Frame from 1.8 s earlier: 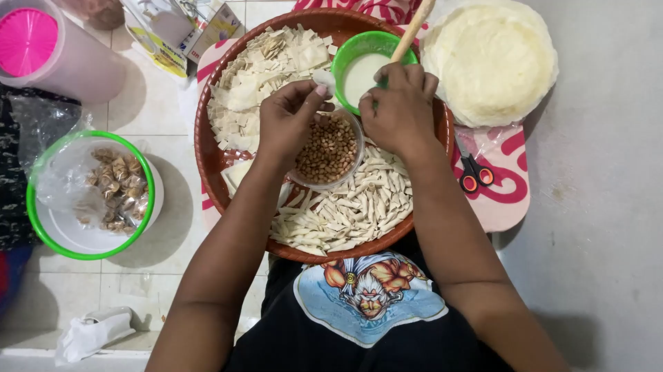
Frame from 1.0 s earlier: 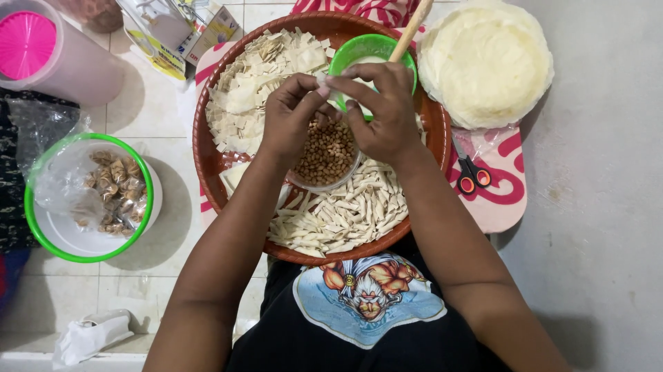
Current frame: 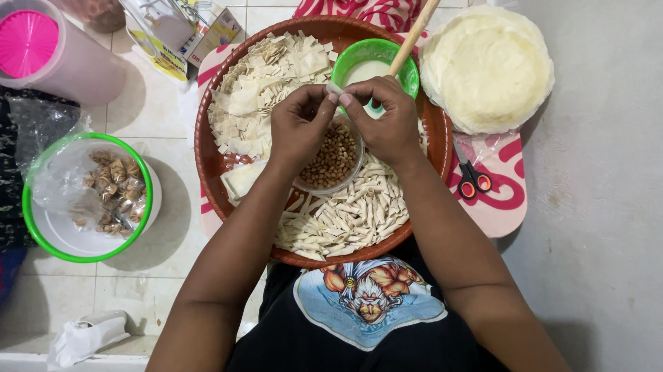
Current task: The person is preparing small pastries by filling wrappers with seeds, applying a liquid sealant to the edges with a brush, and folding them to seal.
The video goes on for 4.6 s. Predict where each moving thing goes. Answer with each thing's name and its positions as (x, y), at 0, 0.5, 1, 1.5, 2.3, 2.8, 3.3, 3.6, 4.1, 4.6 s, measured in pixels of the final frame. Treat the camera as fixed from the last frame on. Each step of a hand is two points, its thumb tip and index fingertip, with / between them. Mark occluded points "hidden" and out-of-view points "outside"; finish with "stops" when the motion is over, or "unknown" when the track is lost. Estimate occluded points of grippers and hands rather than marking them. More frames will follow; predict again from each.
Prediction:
small folded pastry wrapper: (336, 91) (335, 96) (331, 104) (327, 106) (324, 96) (322, 95) (314, 95) (270, 135) (351, 170) hidden
left hand: (333, 95)/(336, 94) (337, 98)/(332, 94) (338, 108)/(319, 107) (336, 109)/(315, 109) (318, 97)/(323, 98) (318, 97)/(323, 99) (306, 90)/(314, 93) (273, 135)/(267, 143) (347, 177)/(344, 171) (384, 200)/(392, 193)
right hand: (342, 94)/(345, 91) (345, 95)/(340, 96) (345, 99)/(326, 101) (342, 102)/(319, 102) (340, 99)/(330, 91) (330, 104)/(331, 103) (335, 101)/(334, 104) (347, 97)/(347, 104) (481, 85)/(463, 88) (463, 109)/(450, 114)

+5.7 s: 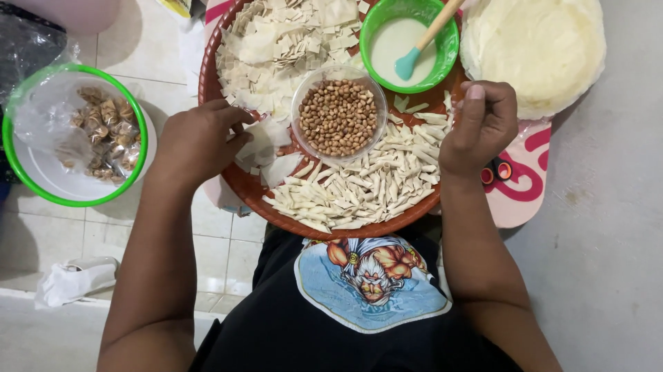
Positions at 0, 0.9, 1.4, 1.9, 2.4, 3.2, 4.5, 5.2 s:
long translucent wrapper strip: (261, 137) (256, 105) (305, 107) (305, 104) (305, 98) (255, 43) (271, 34) (271, 34)
small square pastry wrapper: hidden hidden hidden hidden hidden hidden (239, 108) (297, 114)
left hand: (242, 138)/(247, 124) (235, 106)/(237, 102) (289, 149)/(285, 128) (284, 120)/(282, 110) (266, 122)/(261, 116) (257, 113)/(258, 98) (221, 117)/(228, 97) (289, 121)/(288, 94)
right hand: (478, 88)/(464, 93) (366, 110)/(359, 102) (309, 97)/(309, 80) (309, 94)/(313, 80) (316, 85)/(322, 77) (271, 19)/outside (383, 58)/(384, 41) (308, 121)/(308, 110)

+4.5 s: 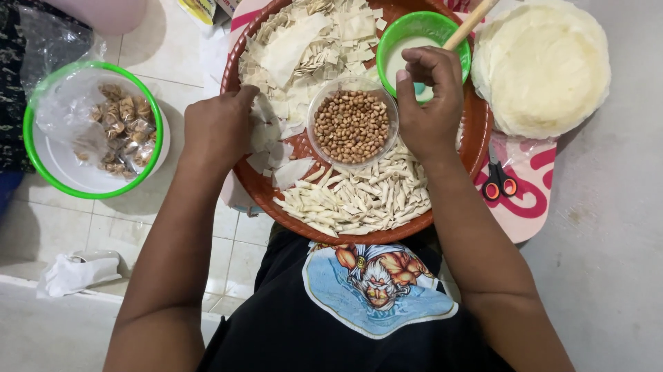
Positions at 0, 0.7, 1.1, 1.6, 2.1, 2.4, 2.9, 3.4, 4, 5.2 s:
small square pastry wrapper: (259, 112) (319, 118) (352, 110) (376, 98) (379, 88) (383, 78) (359, 70) (330, 60) (333, 64) (352, 83)
left hand: (241, 119)/(249, 100) (311, 124)/(312, 99) (348, 123)/(348, 104) (362, 102)/(366, 93) (366, 115)/(362, 70) (372, 104)/(372, 85) (361, 94)/(349, 67) (324, 69)/(320, 55) (326, 71)/(323, 57) (350, 84)/(340, 67)
right hand: (403, 71)/(406, 55) (329, 125)/(330, 115) (369, 111)/(369, 100) (384, 88)/(378, 74) (385, 89)/(387, 59) (381, 80)/(388, 53) (368, 101)/(376, 57) (352, 115)/(350, 102) (345, 120)/(347, 108) (354, 90)/(362, 80)

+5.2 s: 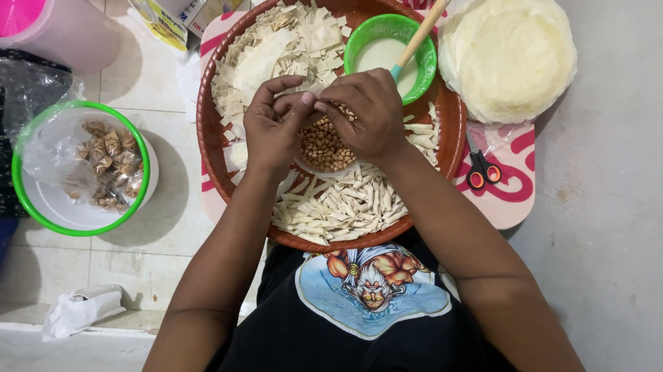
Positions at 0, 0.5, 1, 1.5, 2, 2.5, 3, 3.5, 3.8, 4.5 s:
small square pastry wrapper: (313, 95) (316, 101) (331, 106) (332, 101) (330, 96) (331, 98) (327, 99) (325, 99) (322, 93) (333, 98)
left hand: (311, 97)/(300, 81) (319, 111)/(302, 83) (323, 114)/(308, 93) (324, 110)/(308, 86) (316, 109)/(306, 83) (323, 111)/(307, 86) (317, 108)/(304, 85) (316, 104)/(300, 82) (320, 105)/(303, 82) (321, 106)/(318, 94)
right hand: (316, 102)/(321, 91) (326, 107)/(322, 98) (321, 112)/(323, 99) (327, 104)/(330, 96) (330, 99)/(330, 86) (330, 104)/(330, 88) (341, 92)/(333, 87) (323, 107)/(321, 94) (322, 102)/(321, 93) (330, 100)/(329, 91)

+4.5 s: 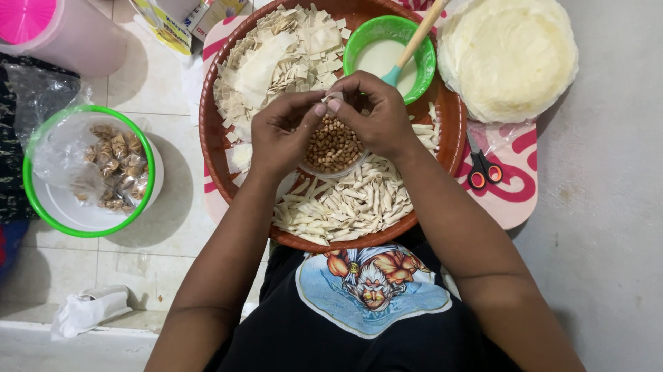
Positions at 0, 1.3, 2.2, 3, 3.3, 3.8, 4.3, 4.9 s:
small square pastry wrapper: (331, 99) (323, 88) (316, 81) (319, 90) (317, 94) (325, 106) (329, 97) (327, 99)
left hand: (320, 107)/(318, 95) (320, 107)/(314, 90) (321, 109)/(298, 80) (320, 102)/(296, 78) (314, 101)/(287, 79) (319, 112)/(301, 89) (319, 105)/(304, 88) (321, 104)/(322, 97)
right hand: (329, 101)/(328, 92) (329, 98)/(333, 88) (325, 101)/(327, 91) (331, 102)/(322, 89) (331, 102)/(319, 92) (327, 99)/(324, 100) (337, 89)/(334, 86) (334, 91)/(332, 87)

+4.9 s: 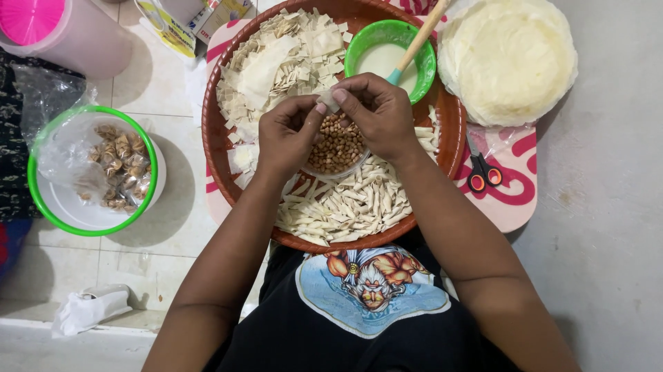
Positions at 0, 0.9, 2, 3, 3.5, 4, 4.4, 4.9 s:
wooden-handled teal silicone brush: (413, 48) (413, 44) (427, 37) (421, 36) (421, 36) (414, 42) (422, 36) (450, 17)
small square pastry wrapper: (328, 100) (353, 66) (378, 66) (361, 71) (360, 71) (358, 59) (367, 54) (371, 57)
left hand: (322, 106)/(324, 99) (345, 74)/(344, 71) (369, 74)/(374, 68) (352, 85)/(356, 80) (351, 83)/(353, 78) (351, 66)/(351, 63) (362, 59)/(359, 58) (366, 66)/(363, 61)
right hand: (335, 92)/(333, 89) outside outside (371, 57)/(368, 72) (371, 64)/(369, 70) outside outside outside

